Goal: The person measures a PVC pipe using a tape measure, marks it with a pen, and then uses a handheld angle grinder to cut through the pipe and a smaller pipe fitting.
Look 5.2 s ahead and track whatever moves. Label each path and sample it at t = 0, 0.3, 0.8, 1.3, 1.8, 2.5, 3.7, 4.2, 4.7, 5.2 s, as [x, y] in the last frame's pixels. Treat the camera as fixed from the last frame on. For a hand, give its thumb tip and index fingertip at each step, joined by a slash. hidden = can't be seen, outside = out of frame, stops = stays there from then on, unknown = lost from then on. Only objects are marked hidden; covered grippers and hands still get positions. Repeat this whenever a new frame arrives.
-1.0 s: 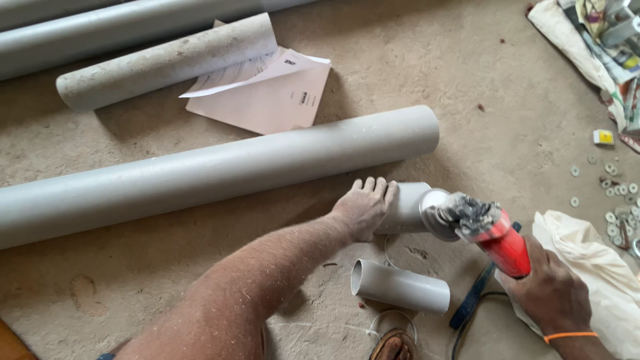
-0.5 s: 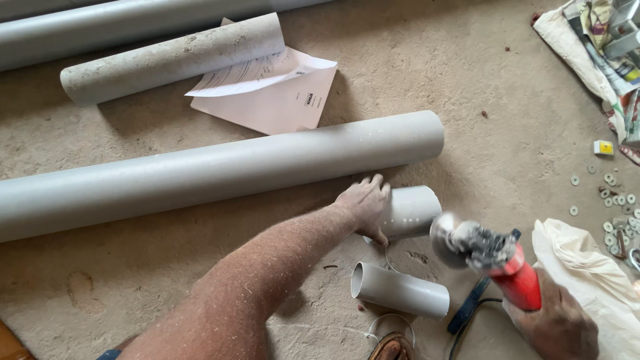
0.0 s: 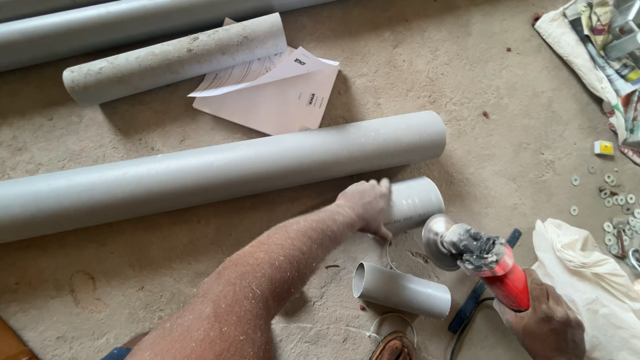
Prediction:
red angle grinder: [492, 264] [495, 252] [492, 266] [487, 240] [489, 242] [489, 240] [516, 266] [538, 262] [526, 241] [519, 244]
short wide gray PVC pipe piece: [407, 206] [401, 208] [397, 204] [395, 213] [394, 210] [395, 205] [396, 207] [409, 239] stops
left hand: [388, 245]/[378, 190] [384, 241]/[378, 184] [385, 235]/[368, 186] [385, 239]/[366, 203] [385, 225]/[379, 186] [388, 202]/[386, 176] [390, 209]/[389, 177] [503, 349]/[469, 314] [509, 340]/[475, 287] [430, 303]/[419, 272]
right hand: [496, 302]/[526, 271] [501, 291]/[534, 261] [501, 303]/[529, 267] [494, 280]/[522, 247] [498, 279]/[525, 248] [495, 279]/[522, 249] [506, 307]/[542, 286] [518, 277]/[514, 276] [500, 259]/[492, 260] [517, 259]/[506, 260]

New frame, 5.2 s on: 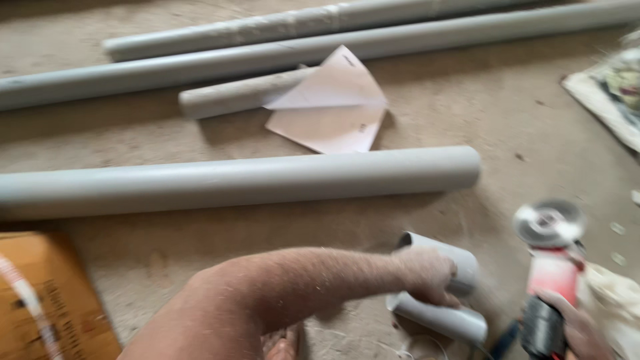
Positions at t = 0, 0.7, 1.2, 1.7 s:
red angle grinder: [552, 274] [502, 231] [507, 241] [507, 255]
short wide gray PVC pipe piece: [438, 262] [420, 261] [421, 262] [423, 269]
left hand: [458, 311]/[448, 285] [308, 286]/[310, 276] [387, 280]/[404, 225] [394, 283]/[407, 222]
right hand: [549, 288]/[539, 290] [503, 238]/[483, 240] [517, 257]/[500, 262] [492, 276]/[505, 294]

